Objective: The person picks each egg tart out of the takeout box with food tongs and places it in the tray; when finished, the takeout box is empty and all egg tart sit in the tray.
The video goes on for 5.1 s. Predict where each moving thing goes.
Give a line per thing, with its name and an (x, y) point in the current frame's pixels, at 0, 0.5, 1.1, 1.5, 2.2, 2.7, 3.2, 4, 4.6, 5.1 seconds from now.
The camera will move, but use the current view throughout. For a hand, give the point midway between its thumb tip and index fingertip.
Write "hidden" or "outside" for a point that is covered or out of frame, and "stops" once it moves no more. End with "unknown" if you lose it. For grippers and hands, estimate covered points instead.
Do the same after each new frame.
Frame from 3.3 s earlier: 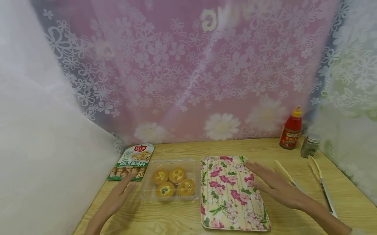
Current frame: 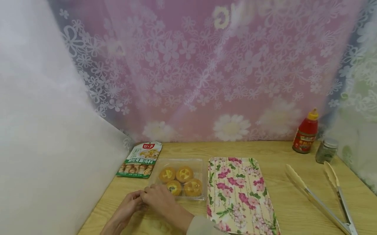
right hand: (150, 198) (150, 199) (149, 198) (152, 197) (150, 189) (160, 167) (181, 149) (200, 135) (205, 141) (208, 150)

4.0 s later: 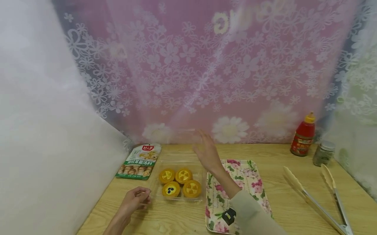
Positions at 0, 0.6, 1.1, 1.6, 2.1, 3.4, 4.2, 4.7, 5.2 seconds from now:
metal food tongs with cream tips: (321, 197) (321, 197) (321, 197) (321, 197) (321, 197) (321, 197) (321, 197) (317, 194) (312, 190)
left hand: (155, 190) (155, 190) (155, 190) (154, 190) (155, 189) (156, 178) (158, 175) stops
right hand: (199, 137) (204, 143) (206, 152) (207, 156) (213, 154) (299, 172) unknown

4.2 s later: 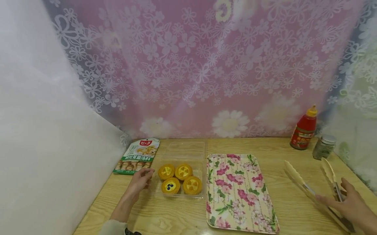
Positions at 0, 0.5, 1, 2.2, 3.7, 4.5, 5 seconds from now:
metal food tongs with cream tips: (322, 192) (318, 189) (315, 186) (243, 175) (202, 174) (198, 177) (199, 176)

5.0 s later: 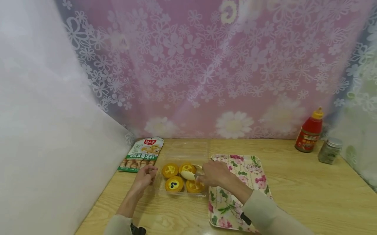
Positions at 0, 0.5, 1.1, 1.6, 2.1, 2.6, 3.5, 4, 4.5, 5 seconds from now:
metal food tongs with cream tips: (201, 176) (204, 172) (213, 166) (227, 164) (240, 166) (243, 172) (243, 171) (241, 166) (231, 171) (218, 174)
egg tart with yellow fruit pieces: (187, 170) (187, 165) (193, 157) (207, 153) (223, 158) (226, 162) stops
right hand: (206, 180) (205, 174) (213, 165) (227, 162) (242, 167) (244, 173) (244, 170) (242, 164) (230, 169) (219, 174)

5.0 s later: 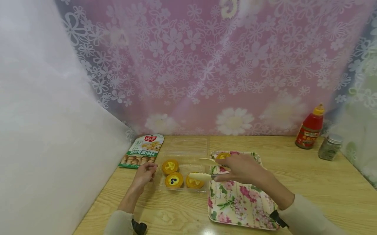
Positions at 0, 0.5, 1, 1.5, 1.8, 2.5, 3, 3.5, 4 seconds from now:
metal food tongs with cream tips: (217, 171) (211, 173) (209, 176) (207, 173) (206, 176) (205, 178) (206, 175) (208, 169) (219, 164)
egg tart with orange fruit pieces: (195, 181) (195, 181) (195, 181) (193, 177) (193, 176) (193, 177) (193, 174) (194, 163) (205, 156)
right hand: (218, 171) (212, 173) (211, 179) (209, 174) (211, 179) (210, 182) (210, 180) (210, 168) (221, 163)

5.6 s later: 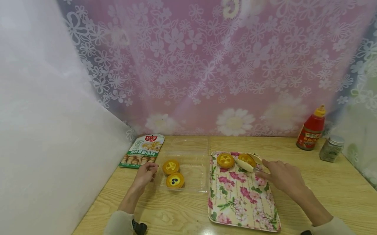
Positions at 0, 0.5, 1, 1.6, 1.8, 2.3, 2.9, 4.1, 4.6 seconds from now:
metal food tongs with cream tips: (260, 170) (259, 170) (259, 170) (260, 167) (257, 167) (241, 169) (214, 179) (198, 178) (194, 178)
right hand: (260, 169) (260, 169) (261, 169) (261, 166) (257, 166) (242, 168) (214, 178) (198, 178) (195, 182)

